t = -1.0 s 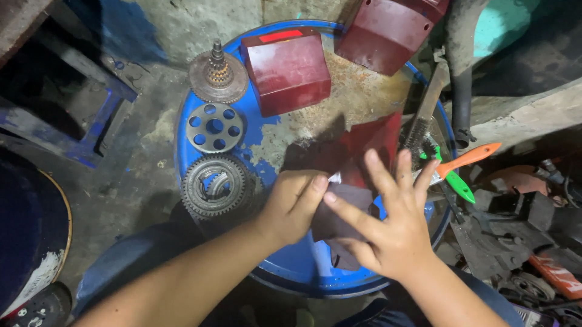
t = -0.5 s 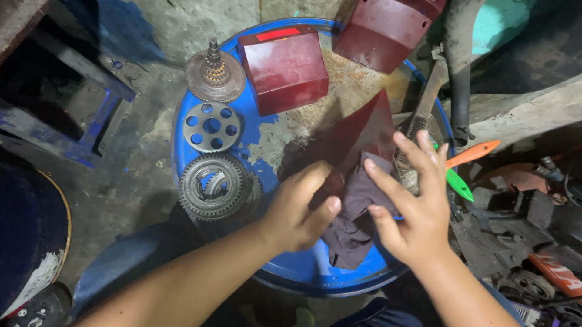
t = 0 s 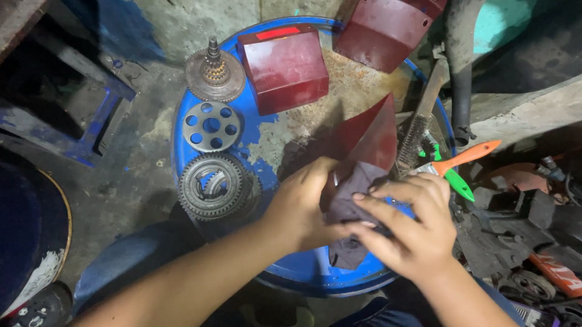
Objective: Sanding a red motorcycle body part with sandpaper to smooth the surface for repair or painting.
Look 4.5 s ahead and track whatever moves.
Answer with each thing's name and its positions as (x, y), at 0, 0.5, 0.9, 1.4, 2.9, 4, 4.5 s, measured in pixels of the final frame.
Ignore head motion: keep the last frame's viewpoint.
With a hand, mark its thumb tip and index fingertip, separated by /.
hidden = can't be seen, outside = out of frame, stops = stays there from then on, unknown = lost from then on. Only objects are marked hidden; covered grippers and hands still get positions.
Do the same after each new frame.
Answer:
red motorcycle body panel: (359, 153) (359, 152) (362, 166) (358, 166) (365, 174) (362, 174) (361, 166)
gray-purple sandpaper sheet: (353, 195) (355, 200) (389, 197) (376, 180) (417, 156) (404, 164) (361, 206)
left hand: (360, 228)/(344, 173) (361, 226)/(332, 196) (376, 239)/(336, 210) (373, 238)/(340, 200) (370, 247)/(336, 218) (366, 246)/(328, 213) (356, 238)/(332, 202)
right hand: (348, 229)/(359, 199) (356, 219)/(359, 206) (390, 185)/(397, 185) (381, 195)/(380, 182) (422, 149)/(425, 147) (400, 174)/(405, 164) (363, 225)/(360, 212)

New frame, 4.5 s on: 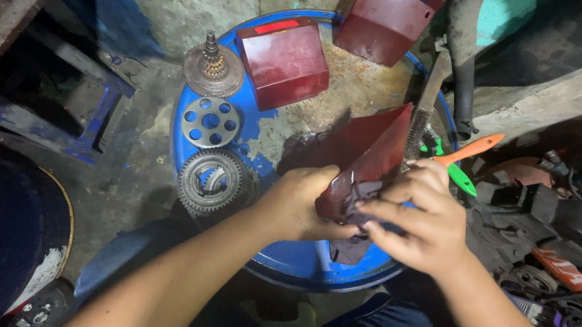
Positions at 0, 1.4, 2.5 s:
red motorcycle body panel: (362, 162) (370, 173) (364, 162)
gray-purple sandpaper sheet: (362, 202) (430, 144) (360, 200)
left hand: (358, 234)/(333, 198) (371, 250)/(340, 223) (356, 242)/(337, 205)
right hand: (364, 221)/(361, 207) (434, 142)/(435, 142) (357, 231)/(351, 216)

